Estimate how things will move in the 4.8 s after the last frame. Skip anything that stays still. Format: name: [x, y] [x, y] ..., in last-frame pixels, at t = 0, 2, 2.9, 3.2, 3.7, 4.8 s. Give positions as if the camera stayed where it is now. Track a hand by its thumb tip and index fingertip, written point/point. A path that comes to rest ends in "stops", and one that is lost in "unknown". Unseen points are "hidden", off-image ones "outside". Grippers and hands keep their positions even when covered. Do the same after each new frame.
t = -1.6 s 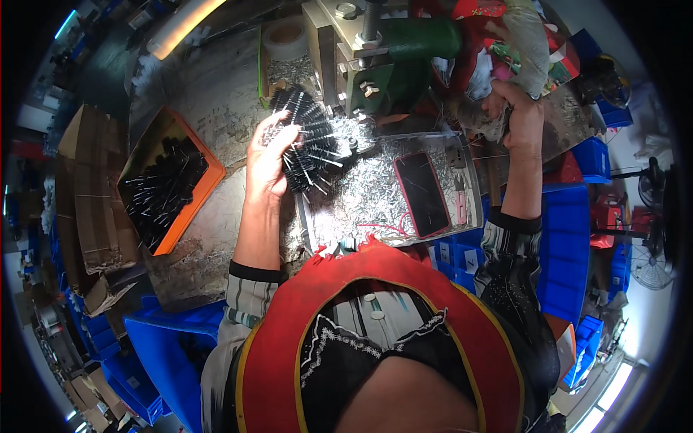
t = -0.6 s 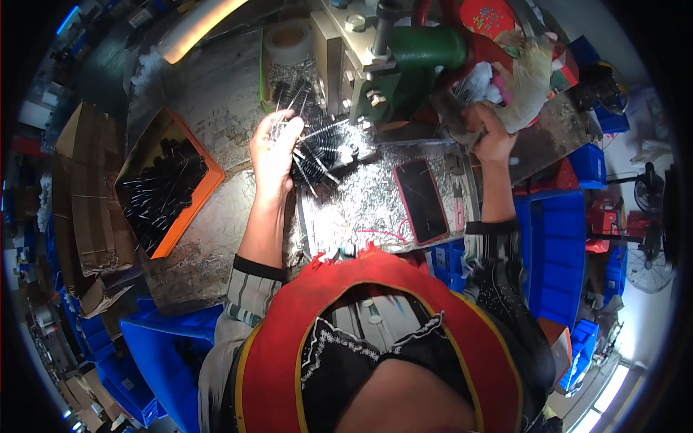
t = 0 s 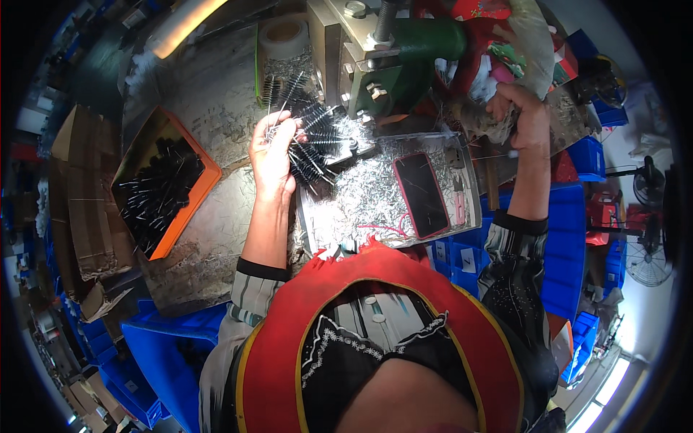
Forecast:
bunch of black wire brushes: [303, 132] [298, 124] [296, 120] [300, 123] [300, 129] [291, 127]
left hand: [292, 122]/[286, 113] [289, 119]/[284, 111] [290, 109]/[283, 104] [299, 106]/[288, 100] [301, 124]/[287, 106] [292, 115]/[270, 106]
right hand: [505, 84]/[500, 94] [518, 61]/[507, 68] [514, 60]/[514, 75] [487, 98]/[485, 101] [501, 86]/[497, 92] [505, 75]/[506, 88]

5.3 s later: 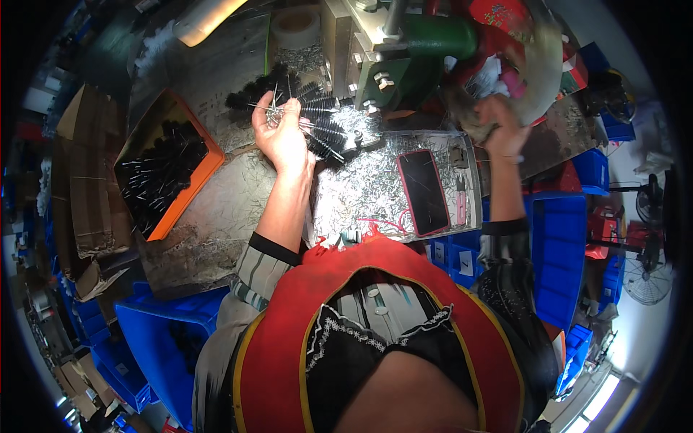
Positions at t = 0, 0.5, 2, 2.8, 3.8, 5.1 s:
bunch of black wire brushes: [297, 110] [305, 114] [297, 103] [254, 118] hidden hidden
red cloth-wrapped press handwheel: [505, 56] [508, 55] [505, 52] [486, 46] stops
left hand: [295, 100]/[272, 93] [303, 104]/[285, 93] [306, 94]/[291, 99] [287, 137]/[266, 138] [146, 306]/[126, 303] [138, 169]/[144, 141]
right hand: [496, 96]/[491, 95] [518, 82]/[509, 88] [495, 97]/[493, 100] [298, 179]/[304, 175] [256, 181]/[250, 184] [258, 208]/[254, 206]

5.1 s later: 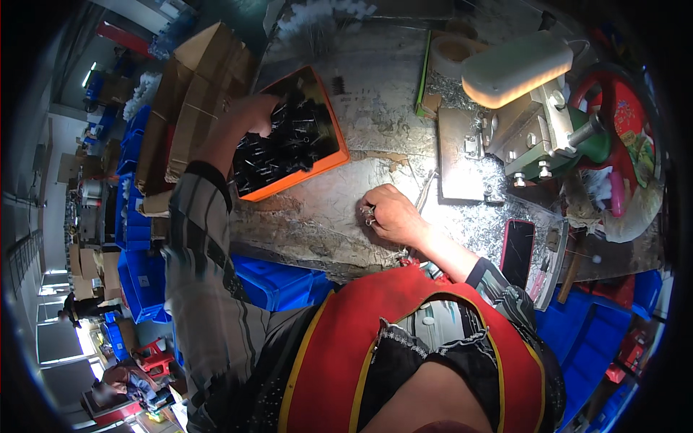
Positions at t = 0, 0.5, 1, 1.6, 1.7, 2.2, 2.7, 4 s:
bunch of black wire brushes: hidden [257, 74] [390, 165] [390, 170] [397, 174] [383, 180] [385, 180] [390, 182]
left hand: [261, 126]/[275, 103] [275, 97]/[276, 83] [408, 173]/[402, 149] [410, 169]/[405, 159] [414, 177]/[410, 167] [398, 180]/[397, 172] [385, 179]/[376, 167] [402, 169]/[390, 155]
right hand: [371, 214]/[368, 210] [394, 168]/[387, 177] [405, 134]/[385, 131] [406, 132]/[392, 139] [400, 134]/[393, 144] [422, 91]/[415, 100] [396, 155]/[397, 152] [381, 158]/[405, 165]

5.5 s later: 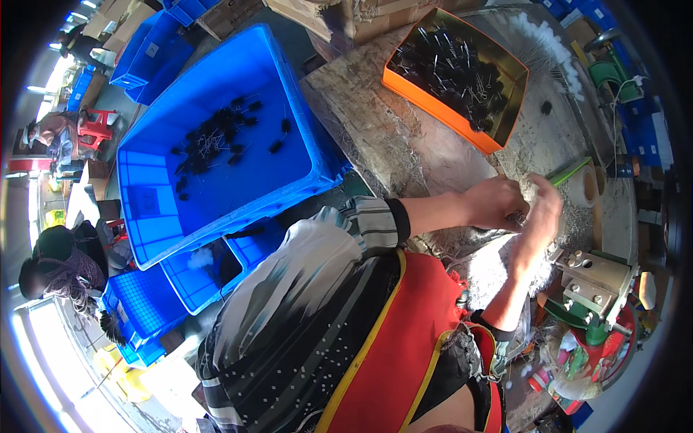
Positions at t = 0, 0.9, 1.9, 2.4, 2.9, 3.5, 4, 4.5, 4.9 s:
bunch of black wire brushes: [520, 213] [510, 202] [520, 211] [521, 238] [523, 237] [523, 240] [524, 243] [525, 242] [530, 245]
red cloth-wrapped press handwheel: [590, 352] [590, 352] [590, 352] [590, 352] [586, 366] stops
left hand: [515, 223]/[517, 208] [507, 215]/[509, 204] [521, 198]/[519, 194] [538, 222]/[538, 219] [542, 226]/[543, 223] [542, 229]/[543, 225] [544, 230]/[544, 226] [544, 230]/[544, 227] [552, 232]/[550, 229]
right hand: [536, 193]/[532, 179] [526, 192]/[522, 177] [504, 230]/[532, 219] [537, 357]/[536, 363] [568, 370]/[564, 370] [576, 375]/[569, 373] [569, 368]/[561, 371] [561, 366]/[559, 363] [587, 377]/[581, 375]

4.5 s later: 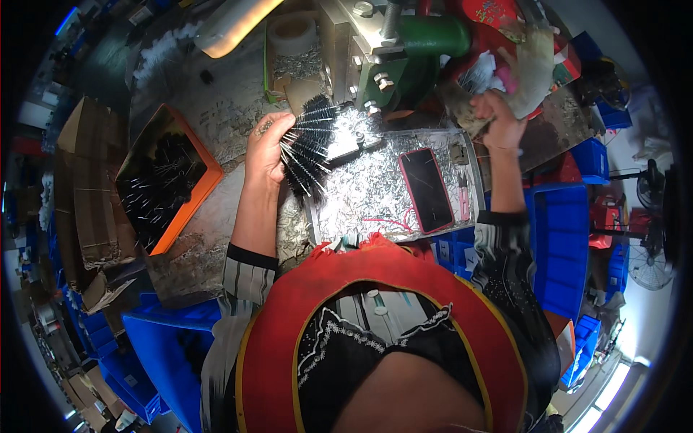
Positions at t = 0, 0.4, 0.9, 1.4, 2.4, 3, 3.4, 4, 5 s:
bunch of black wire brushes: [305, 144] [310, 136] [305, 141] [309, 137] [314, 133] [319, 126] [313, 122] [311, 121] [306, 121]
left hand: [295, 116]/[291, 116] [298, 105]/[296, 107] [288, 113]/[284, 117] [293, 111]/[286, 113] [306, 104]/[297, 106] [311, 99]/[297, 99] [303, 99]/[289, 101] [300, 102]/[286, 102] [293, 107]/[279, 108]
right hand: [494, 90]/[489, 91] [519, 50]/[513, 61] [498, 86]/[493, 90] [490, 90]/[488, 87] [491, 90]/[491, 89] [513, 65]/[512, 77] [494, 89]/[494, 89] [492, 89]/[485, 97] [492, 90]/[491, 92]

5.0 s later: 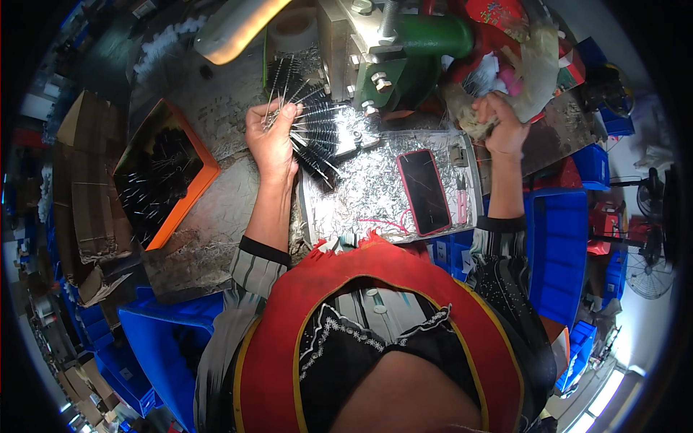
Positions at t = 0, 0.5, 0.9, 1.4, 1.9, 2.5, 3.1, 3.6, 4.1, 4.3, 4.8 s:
left hand: [292, 104]/[278, 105] [293, 101]/[280, 102] [294, 101]/[284, 103] [298, 94]/[287, 94] [296, 94]/[286, 94] unknown
right hand: [496, 94]/[494, 96] [503, 82]/[497, 89] [504, 89]/[498, 96] [515, 72]/[510, 84] [509, 83]/[504, 87] [520, 62]/[516, 75] [507, 84]/[505, 92] [513, 79]/[513, 92] [493, 97]/[492, 94] [507, 85]/[502, 92] [520, 64]/[514, 77]

